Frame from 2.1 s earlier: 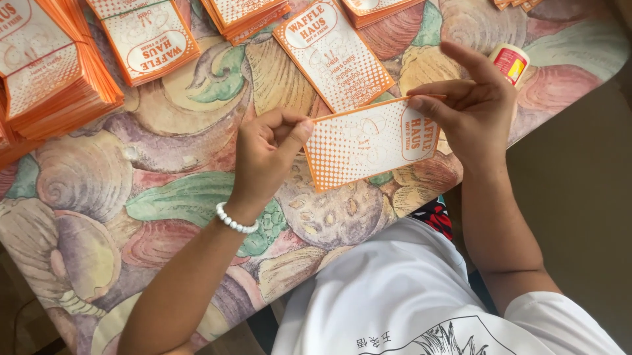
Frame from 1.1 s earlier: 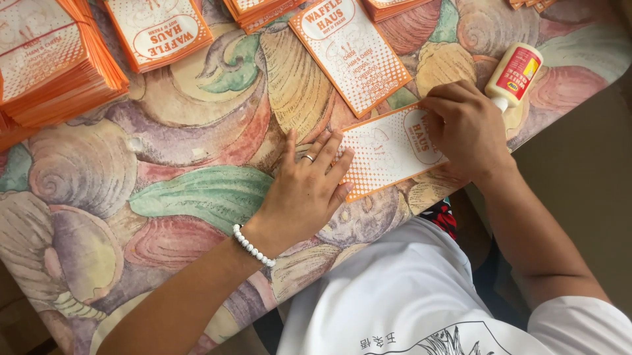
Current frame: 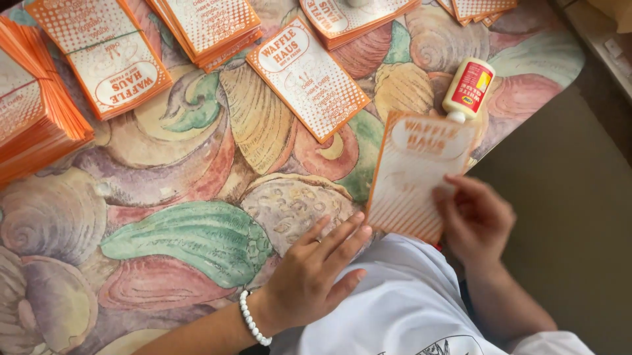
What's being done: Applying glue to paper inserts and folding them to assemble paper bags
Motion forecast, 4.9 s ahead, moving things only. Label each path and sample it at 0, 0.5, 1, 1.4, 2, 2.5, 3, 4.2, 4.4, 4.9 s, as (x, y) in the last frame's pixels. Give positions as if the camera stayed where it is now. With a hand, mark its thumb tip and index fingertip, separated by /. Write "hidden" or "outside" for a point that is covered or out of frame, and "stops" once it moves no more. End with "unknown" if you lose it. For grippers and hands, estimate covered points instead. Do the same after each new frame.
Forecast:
orange and white Waffle Haus paper bag: (419, 177) outside outside outside outside hidden hidden hidden hidden hidden
orange and white Waffle Haus paper bag: (307, 79) (307, 79) (309, 84) (352, 80) (326, 122) (328, 122) (323, 125) stops
white glue bottle with red tip: (467, 92) (467, 92) (467, 92) (467, 92) (467, 92) (474, 96) (412, 171) (397, 159) (394, 163) (399, 157)
left hand: (365, 271)/(368, 230) (335, 215)/(332, 179) (333, 188)/(324, 140) (317, 167)/(312, 127) (313, 196)/(315, 174) (321, 195)/(316, 178) (323, 194)/(329, 163) (325, 197)/(329, 159) stops
right hand: (443, 189)/(452, 177) outside (362, 108)/(363, 82) (374, 126)/(368, 121) (418, 106)/(428, 91) (467, 79)/(471, 82) (394, 159)/(411, 143) (385, 147)/(397, 150) (384, 151)/(401, 148) (390, 145)/(406, 142)

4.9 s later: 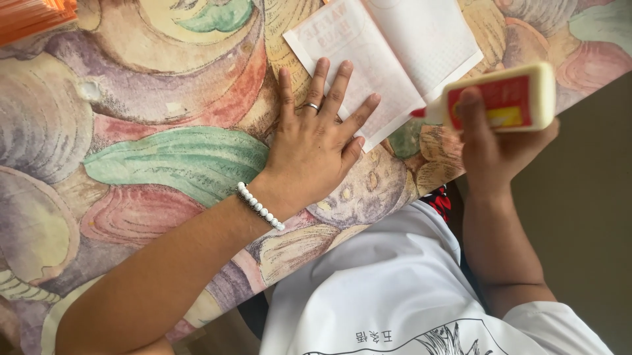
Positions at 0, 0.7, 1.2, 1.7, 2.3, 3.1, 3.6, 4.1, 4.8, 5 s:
orange and white Waffle Haus paper bag: (387, 53) (386, 54) (387, 54) (387, 56) (416, 65) stops
white glue bottle with red tip: (491, 102) (451, 129) (502, 93) (593, 72) (538, 134) (487, 148) (511, 134) (545, 111) (560, 93) (575, 87)
left hand: (364, 140)/(381, 94) (365, 140)/(381, 95) (365, 141)/(379, 96) (406, 157)/(400, 116) (404, 151)/(409, 131) (399, 155)/(403, 132) stops
right hand: (465, 90)/(481, 91) (437, 113)/(448, 104) (484, 78)/(482, 95) outside/(573, 62) (516, 125)/(538, 116) (456, 138)/(475, 131) (484, 119)/(499, 114) (523, 96)/(535, 93) (538, 82)/(558, 78) (556, 74)/(566, 78)

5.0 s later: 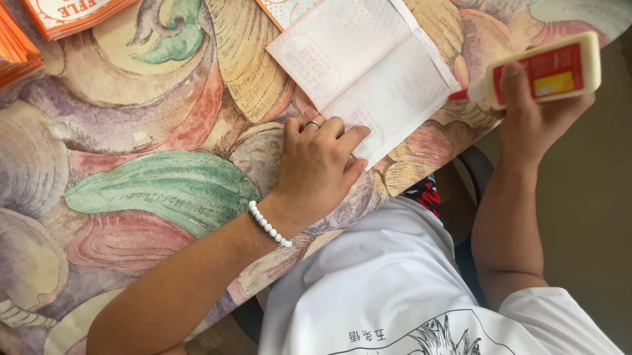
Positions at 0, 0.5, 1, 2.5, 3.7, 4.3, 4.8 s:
orange and white Waffle Haus paper bag: (364, 72) (364, 73) (369, 81) (375, 178) (389, 132) (389, 132) (383, 106)
white glue bottle with red tip: (533, 74) (548, 60) (518, 33) stops
left hand: (365, 164)/(366, 137) (364, 164)/(365, 137) (360, 172)/(362, 145) (361, 146)/(340, 169) (349, 105)/(352, 88) (351, 114)/(355, 95) (317, 90)/(306, 25)
right hand: (512, 63)/(524, 65) (526, 53)/(565, 51) (510, 21)/(531, 4) (406, 131)/(398, 133) (403, 95)/(419, 81) (426, 85)/(431, 72) (414, 133)/(435, 55)

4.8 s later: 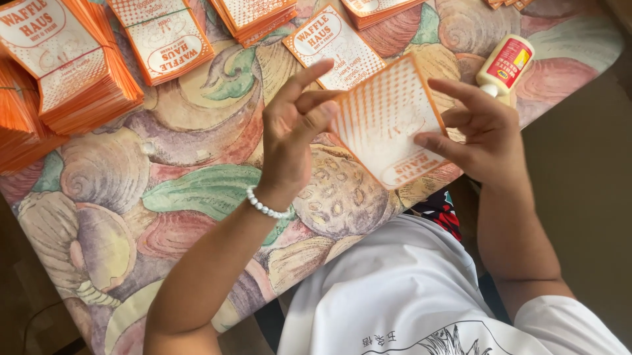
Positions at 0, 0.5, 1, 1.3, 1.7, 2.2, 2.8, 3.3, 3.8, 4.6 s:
orange and white Waffle Haus paper bag: (389, 122) (404, 116) (400, 121) (390, 127) (376, 134) (376, 135) (380, 133) (384, 133) (385, 131) (381, 148)
left hand: (337, 107)/(330, 67) (351, 108)/(348, 96) (341, 101)/(342, 98) (338, 120)/(326, 87) (353, 181)/(354, 146) (347, 170)/(348, 149) (344, 168)/(349, 149) (343, 172)/(350, 149) (347, 171)/(351, 148) (346, 192)/(349, 165)
right hand: (418, 146)/(429, 85) (446, 105)/(483, 57) (452, 91)/(492, 44) (429, 82)/(445, 49) (383, 106)/(377, 101) (420, 100)/(405, 94) (514, 102)/(451, 93) (454, 151)/(532, 123) (463, 142)/(553, 106) (396, 137)/(390, 113)

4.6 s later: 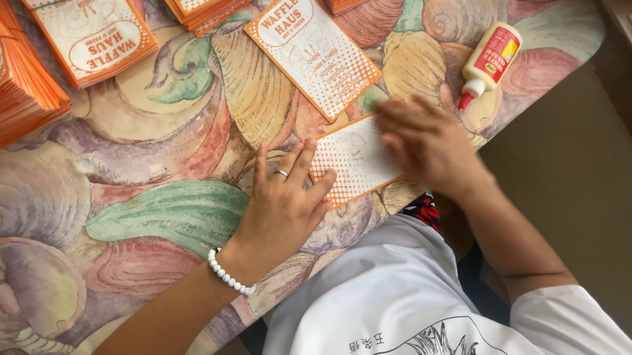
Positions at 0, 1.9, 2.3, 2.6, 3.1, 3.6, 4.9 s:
orange and white Waffle Haus paper bag: (367, 156) (469, 48) (489, 5) outside outside outside hidden
orange and white Waffle Haus paper bag: (313, 55) (313, 55) (313, 55) (312, 46) (309, 53) (316, 84) (331, 93)
white glue bottle with red tip: (491, 60) (491, 60) (491, 60) (491, 60) (491, 60) (491, 60) (518, 80)
left hand: (330, 202)/(332, 172) (342, 214)/(353, 187) (332, 171)/(329, 137) (331, 154)/(333, 111) (337, 148)/(330, 103) (289, 150)/(313, 120) (320, 161)/(329, 124)
right hand: (382, 139)/(374, 111) (506, 56)/(522, 58) unknown

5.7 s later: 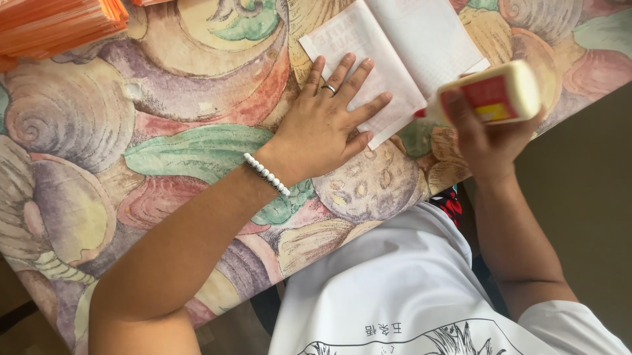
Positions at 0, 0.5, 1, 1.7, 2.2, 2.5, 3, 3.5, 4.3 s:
orange and white Waffle Haus paper bag: (395, 54) (394, 55) (393, 57) (393, 57) (390, 66) (412, 65) (414, 71) (402, 75) (401, 75)
white glue bottle with red tip: (484, 97) (477, 105) (465, 110) (476, 99) (555, 90) (586, 102) (462, 146) (481, 140) (472, 147)
left hand: (374, 135)/(392, 93) (374, 134)/(391, 92) (375, 133)/(391, 91) (375, 133)/(392, 91) (394, 151)/(394, 112) (430, 145)/(441, 98) (380, 152)/(360, 151) (381, 153)/(363, 144) (379, 152)/(361, 144)
right hand: (448, 88)/(456, 89) (445, 93)/(461, 96) (438, 100)/(450, 100) (459, 86)/(473, 95) (595, 88)/(545, 73) (570, 91)/(564, 88) (425, 145)/(444, 133) (447, 129)/(462, 128) (438, 136)/(458, 130)

